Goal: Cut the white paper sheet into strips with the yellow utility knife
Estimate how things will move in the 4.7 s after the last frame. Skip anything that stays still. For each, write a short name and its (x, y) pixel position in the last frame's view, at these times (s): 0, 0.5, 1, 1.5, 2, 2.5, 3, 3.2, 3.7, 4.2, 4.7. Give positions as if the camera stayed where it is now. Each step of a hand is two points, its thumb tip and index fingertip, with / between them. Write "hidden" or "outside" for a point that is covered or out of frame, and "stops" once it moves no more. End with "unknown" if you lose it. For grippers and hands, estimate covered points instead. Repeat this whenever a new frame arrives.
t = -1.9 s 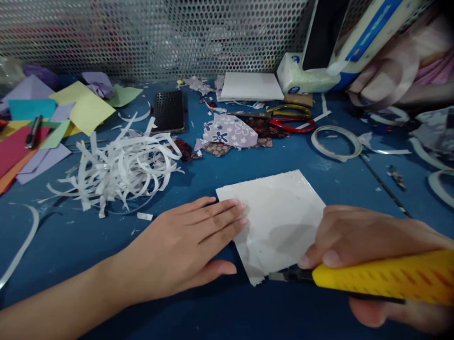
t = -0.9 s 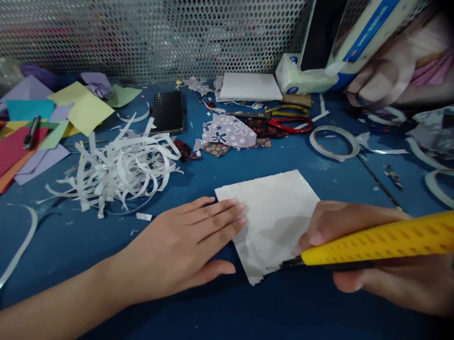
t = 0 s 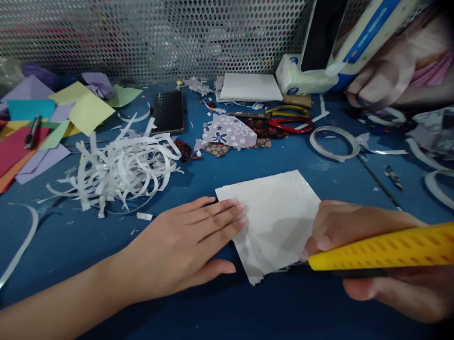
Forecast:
yellow utility knife: (379, 255) (377, 221) (381, 219) (384, 209) (394, 196) (383, 184) (374, 174) (375, 176) (374, 164) (380, 149) (386, 144)
white paper sheet: (277, 223) (277, 223) (277, 223) (277, 223) (277, 223) (277, 223) (277, 223) (277, 223) (290, 232) (374, 314) (376, 297)
left hand: (233, 267)/(246, 223) (232, 263)/(246, 223) (232, 264)/(245, 223) (232, 266)/(245, 224) (231, 263)/(246, 223) (230, 263)/(245, 222) (232, 263)/(246, 223) (233, 265)/(246, 225) (232, 265)/(248, 225) (241, 284)/(261, 258) (243, 293)/(268, 267)
right hand: (337, 293)/(322, 255) (337, 253)/(324, 233) (328, 261)/(323, 240) (321, 244)/(321, 229) (327, 240)/(326, 225) unknown

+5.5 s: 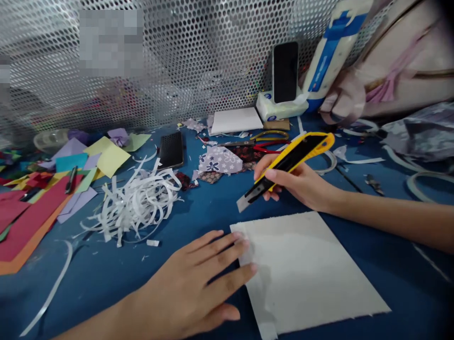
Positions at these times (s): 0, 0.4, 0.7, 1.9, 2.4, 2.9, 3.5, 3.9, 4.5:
white paper sheet: (299, 269) (287, 247) (278, 232) (271, 226) stops
left hand: (242, 321)/(255, 269) (230, 281)/(245, 250) (224, 260)/(245, 249) (225, 260)/(246, 251) (225, 262)/(246, 250) (224, 261)/(245, 250) (226, 263)/(245, 250) stops
right hand: (264, 171)/(261, 179) (261, 189)/(258, 189) (259, 189)/(255, 187) (261, 189)/(257, 190) (261, 187)/(257, 189) (260, 189)/(257, 190) (261, 187)/(259, 188) (261, 189)/(257, 190) (262, 184)/(257, 187)

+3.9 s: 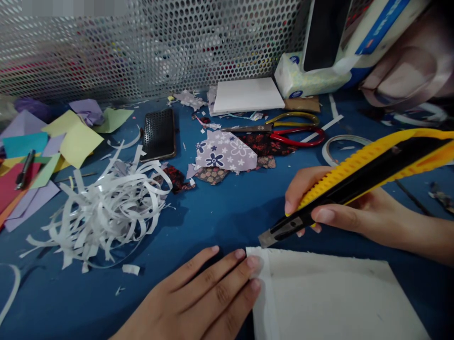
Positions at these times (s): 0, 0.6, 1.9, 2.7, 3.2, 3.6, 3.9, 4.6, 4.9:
white paper sheet: (333, 310) (333, 310) (333, 315) stops
right hand: (303, 216)/(291, 213) (309, 211)/(292, 208) (314, 220)/(296, 217) (310, 216)/(292, 213) (308, 216)/(292, 211) (311, 219)/(294, 216) (308, 212)/(292, 210) (310, 217)/(294, 212) (307, 212)/(292, 211)

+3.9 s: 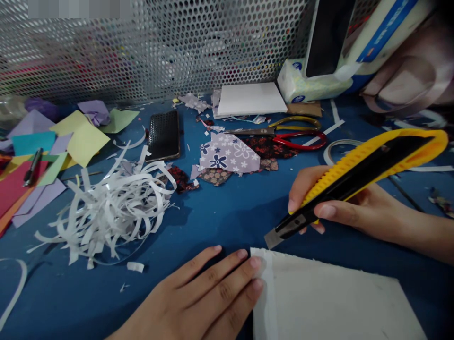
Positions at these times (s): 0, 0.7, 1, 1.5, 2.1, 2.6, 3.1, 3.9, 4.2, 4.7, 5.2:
yellow utility knife: (355, 178) (355, 178) (355, 177) (355, 179) (356, 179) (354, 178) (354, 181) (327, 179) (310, 179) (296, 182) (297, 183)
left hand: (235, 320)/(264, 292) (233, 318)/(263, 290) (236, 319)/(264, 291) (234, 318)/(264, 290) (234, 317)/(264, 289) (235, 319)/(263, 290) (238, 322)/(263, 290) (245, 334)/(261, 287) outside/(264, 289) outside/(265, 288) outside/(265, 289)
right hand: (310, 213)/(294, 211) (312, 217)/(297, 213) (310, 213)/(295, 211) (309, 217)/(295, 215) (310, 216)/(294, 212) (313, 218)/(296, 214) (308, 218)/(294, 214) (302, 219)/(291, 199) (289, 211)/(282, 202) (278, 207)/(281, 210) (277, 208)/(283, 208)

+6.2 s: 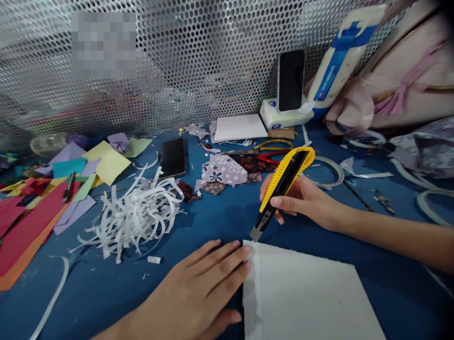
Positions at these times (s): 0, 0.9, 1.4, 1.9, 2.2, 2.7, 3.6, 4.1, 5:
yellow utility knife: (282, 187) (281, 187) (270, 188) (272, 187) (273, 186) (273, 186) (271, 196) (281, 186) (289, 186)
white paper sheet: (306, 300) (306, 300) (306, 300) (306, 300) (306, 300) (306, 300) (306, 300) (301, 302) (299, 293)
left hand: (240, 307)/(254, 268) (237, 303)/(252, 269) (241, 304)/(254, 268) (240, 304)/(254, 268) (239, 305)/(253, 269) (241, 306)/(253, 267) (245, 302)/(253, 268) (246, 253)/(246, 251) (245, 283)/(244, 260)
right hand: (267, 201)/(267, 198) (267, 208)/(266, 198) (257, 203)/(259, 202) (258, 200)/(259, 199) (258, 201)/(258, 199) (259, 200)/(259, 199) (259, 213)/(261, 206) (266, 195)/(265, 196) (270, 201)/(270, 197)

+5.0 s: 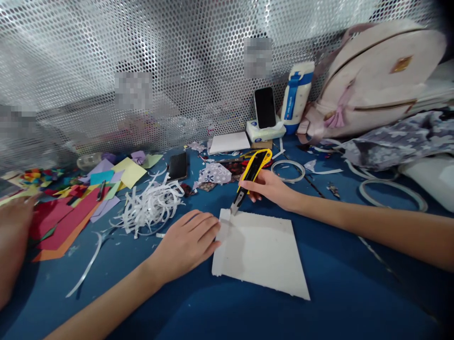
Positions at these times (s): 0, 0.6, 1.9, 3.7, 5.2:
yellow utility knife: (250, 177) (257, 171) (255, 171) (261, 169) (275, 200)
white paper sheet: (258, 249) (258, 249) (262, 232) (263, 199) (271, 243)
thin white paper strip: hidden hidden (206, 227) (146, 176) hidden
left hand: (220, 239)/(222, 229) (228, 208)/(227, 201) (197, 226)/(204, 233) (143, 179)/(135, 170) (231, 293)/(221, 197)
right hand: (236, 185)/(242, 186) (243, 174)/(248, 179) (239, 181)/(245, 181) (238, 184)/(240, 185) (244, 213)/(237, 204)

